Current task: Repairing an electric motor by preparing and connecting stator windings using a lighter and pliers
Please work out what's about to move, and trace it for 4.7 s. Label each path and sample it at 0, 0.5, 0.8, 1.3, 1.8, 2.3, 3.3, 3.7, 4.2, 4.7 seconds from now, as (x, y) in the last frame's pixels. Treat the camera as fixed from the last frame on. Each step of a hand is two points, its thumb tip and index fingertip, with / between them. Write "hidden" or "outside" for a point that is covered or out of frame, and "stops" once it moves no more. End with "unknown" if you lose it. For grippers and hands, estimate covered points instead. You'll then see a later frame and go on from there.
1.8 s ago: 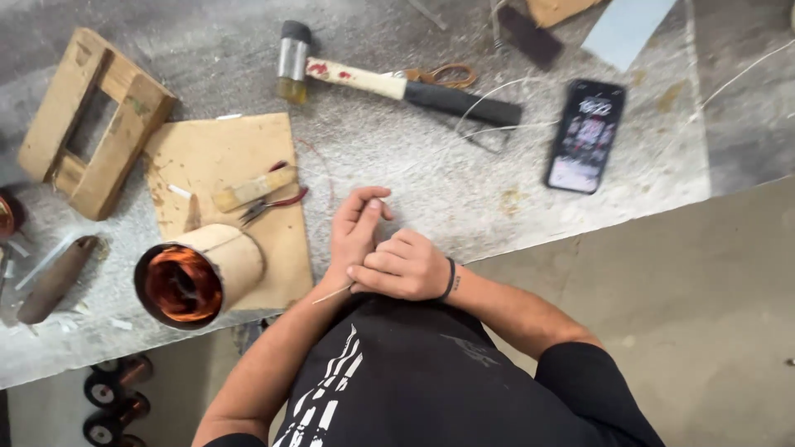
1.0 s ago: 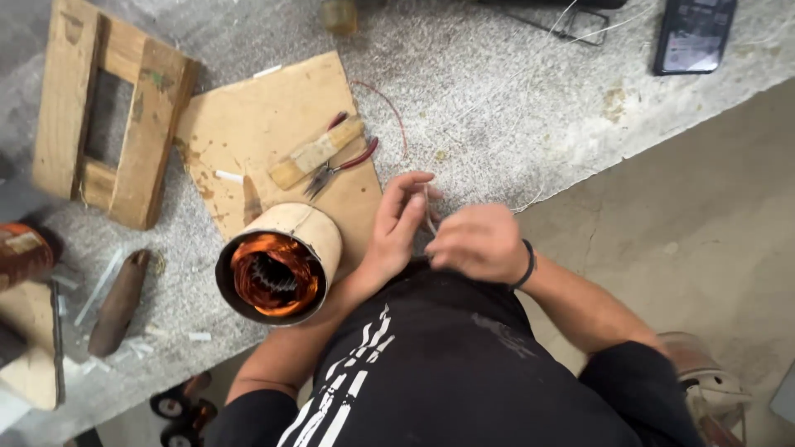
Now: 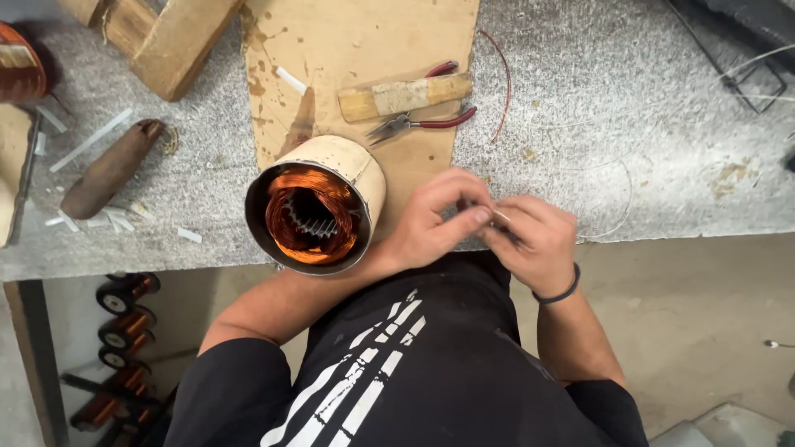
thin white cord: (503, 217) (487, 215) (486, 229) (549, 218) (537, 211) (536, 209) (547, 216) (545, 212) (545, 203) (546, 202)
short folded copper wire: (508, 82) (507, 61) (503, 143) (496, 266) (492, 255) (496, 255) (519, 263) (532, 276) (510, 286) (499, 277)
left hand: (488, 214)/(493, 203) (472, 212)/(479, 207) (472, 221)/(480, 215) (467, 235)/(478, 211) (476, 251)/(489, 235) (474, 249)/(476, 245) (467, 275)/(487, 243) (454, 315)/(473, 285) (467, 273)/(485, 265) (471, 281)/(484, 269)
right hand: (478, 220)/(490, 217) (502, 79)/(527, 80) (512, 75)/(525, 82) (521, 271)/(523, 261) (482, 255)/(489, 248) (484, 262)/(490, 257) (514, 260)/(519, 258) (527, 272)/(534, 269) (503, 287)/(509, 278) (490, 278)/(495, 271)

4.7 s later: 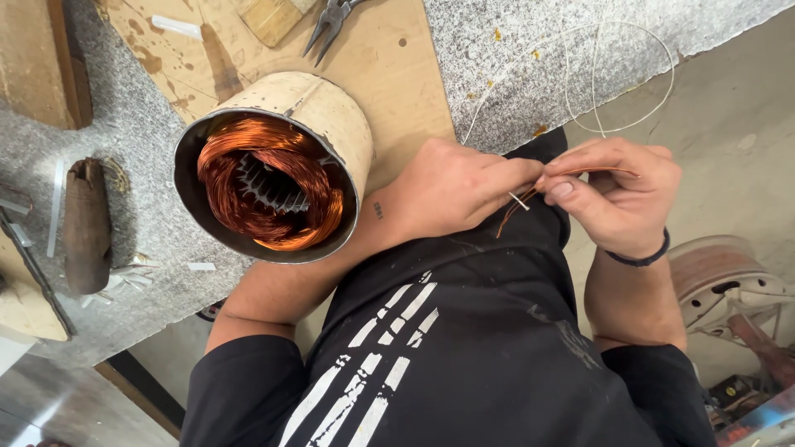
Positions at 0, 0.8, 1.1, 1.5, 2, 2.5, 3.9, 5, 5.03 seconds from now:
short folded copper wire: (562, 174) (586, 145) (591, 144) (566, 155) (554, 150) (554, 159) (543, 148) (579, 143) (581, 143)
left hand: (525, 194)/(537, 172) (522, 198)/(545, 152) (517, 169)/(536, 140) (517, 163)/(533, 144) (516, 156)/(533, 143) (510, 154)/(530, 148) (503, 162)/(531, 128) (496, 183)/(545, 131) (497, 183)/(545, 131)
right hand: (549, 180)/(553, 169) (580, 144)/(591, 137) (570, 145)/(592, 126) (540, 156)/(541, 143) (549, 157)/(542, 143) (543, 164)/(544, 145) (515, 159)/(530, 155) (525, 179)/(540, 172) (524, 178)/(540, 171)

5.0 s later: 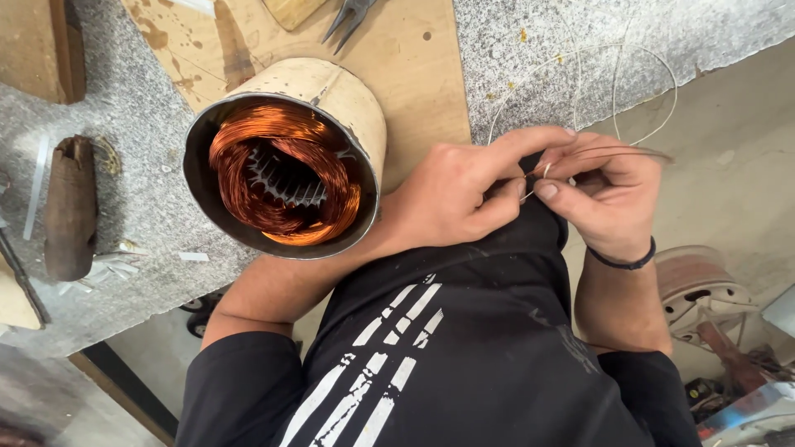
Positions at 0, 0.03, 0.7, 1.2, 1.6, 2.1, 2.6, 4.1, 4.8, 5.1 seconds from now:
thin white cord: (609, 50) (608, 49) (606, 52) (604, 53) (604, 54) (604, 52) (603, 52) (581, 51) (574, 56) (566, 63)
short folded copper wire: (594, 151) (596, 151) (612, 179) (597, 206) (608, 182) (614, 169) (618, 155) (584, 166) (604, 163) (614, 182)
left hand: (509, 187)/(565, 138) (510, 187)/(564, 137) (514, 187)/(569, 143) (509, 188)/(565, 140) (508, 180)/(563, 137) (528, 182)/(566, 136) (524, 177)/(564, 126) (531, 179)/(573, 122) (524, 178)/(560, 131) (533, 172)/(558, 134)
right hand: (535, 184)/(551, 178) (534, 182)/(550, 177) (535, 186)/(555, 171) (534, 176)/(547, 173) (539, 176)/(545, 163) (542, 173)/(553, 156) (540, 176)/(565, 162) (537, 181)/(537, 163) (546, 174)/(558, 158) (551, 177)/(562, 166)

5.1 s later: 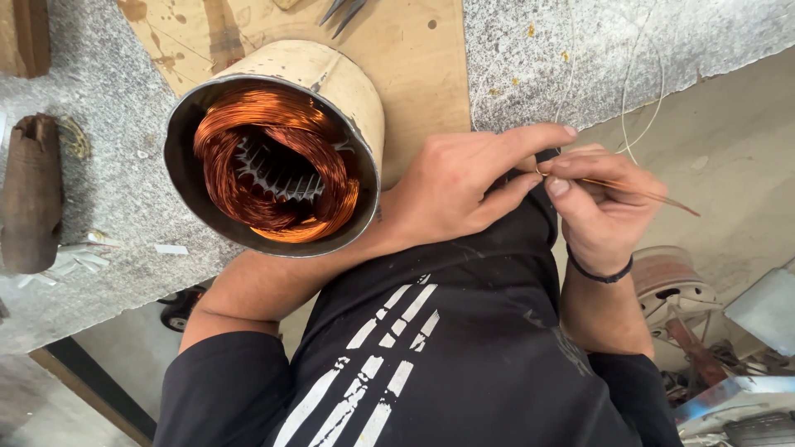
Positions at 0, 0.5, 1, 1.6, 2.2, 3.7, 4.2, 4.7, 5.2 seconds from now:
thin white cord: (574, 65) (572, 70) (571, 85) (563, 117) (560, 128) (564, 119) stops
short folded copper wire: (615, 187) (597, 203) (602, 214) (596, 219) (585, 201) (588, 208) (577, 199) stops
left hand: (535, 174)/(564, 137) (530, 188)/(550, 150) (534, 197)/(542, 159) (536, 191)/(529, 160) (517, 180)/(521, 162) (543, 186)/(527, 155) (529, 186)/(511, 160) (531, 185)/(520, 167) (538, 182)/(519, 153)
right hand: (550, 179)/(561, 168) (546, 191)/(555, 184) (546, 192)/(558, 185) (554, 204)/(570, 197) (539, 184)/(559, 189) (532, 195)/(553, 189) (544, 196)/(559, 189) (535, 201)/(570, 157) (542, 192)/(562, 189)

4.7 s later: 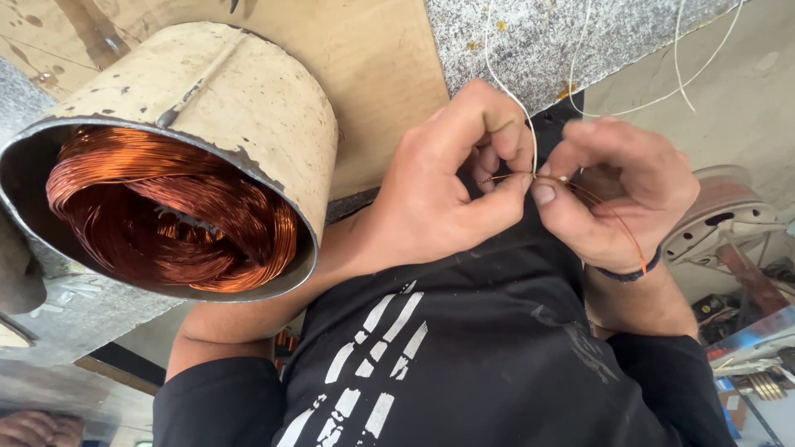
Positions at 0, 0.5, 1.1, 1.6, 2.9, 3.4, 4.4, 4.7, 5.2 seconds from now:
thin white cord: (571, 77) (568, 76) (561, 79) (563, 81) (575, 31) (580, 28) (579, 15) (577, 18) (586, 19)
short folded copper wire: (586, 190) (591, 186) (584, 209) (570, 197) (578, 215) (586, 219) (569, 193) (562, 195) (588, 196)
left hand: (521, 177)/(500, 161) (529, 173)/(498, 141) (527, 179)/(491, 134) (508, 182)/(485, 145) (517, 203)/(511, 175) (526, 208)/(514, 189) (513, 185)/(522, 174) (512, 190)/(503, 157) (507, 198)/(482, 164)
right hand: (535, 182)/(577, 124) (544, 170)/(569, 164) (549, 183)/(558, 175) (540, 182)/(563, 166) (535, 199)/(547, 193) (540, 202)/(550, 198) (534, 184)/(542, 190) (529, 182)/(535, 191) (572, 190)/(585, 195)

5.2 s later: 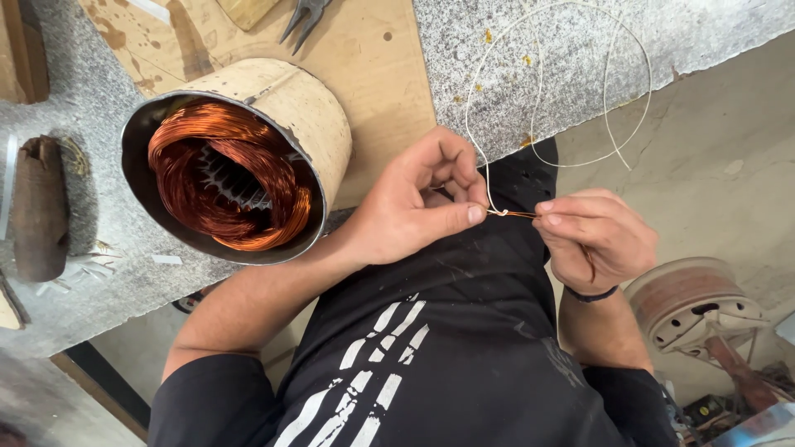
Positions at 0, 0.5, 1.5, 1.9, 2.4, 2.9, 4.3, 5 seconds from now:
thin white cord: (539, 87) (550, 86) (554, 98) (554, 118) (561, 132) (565, 162) (598, 85) (600, 85)
short folded copper wire: (547, 219) (573, 220) (611, 198) (643, 176) (675, 156) (711, 144) (602, 149) (679, 136)
left hand: (483, 210)/(465, 181) (504, 217)/(512, 208) (557, 222)/(563, 176) (534, 201)/(515, 243) (521, 221)/(485, 253) (514, 200)/(520, 116) (501, 178)/(495, 206) (517, 215)/(495, 243)
right hand: (538, 219)/(548, 224) (547, 221)/(567, 217) (613, 208)/(614, 187) (683, 182)/(639, 167) (776, 141)/(706, 141) outside/(771, 137) (549, 222)/(519, 170) outside/(746, 110)

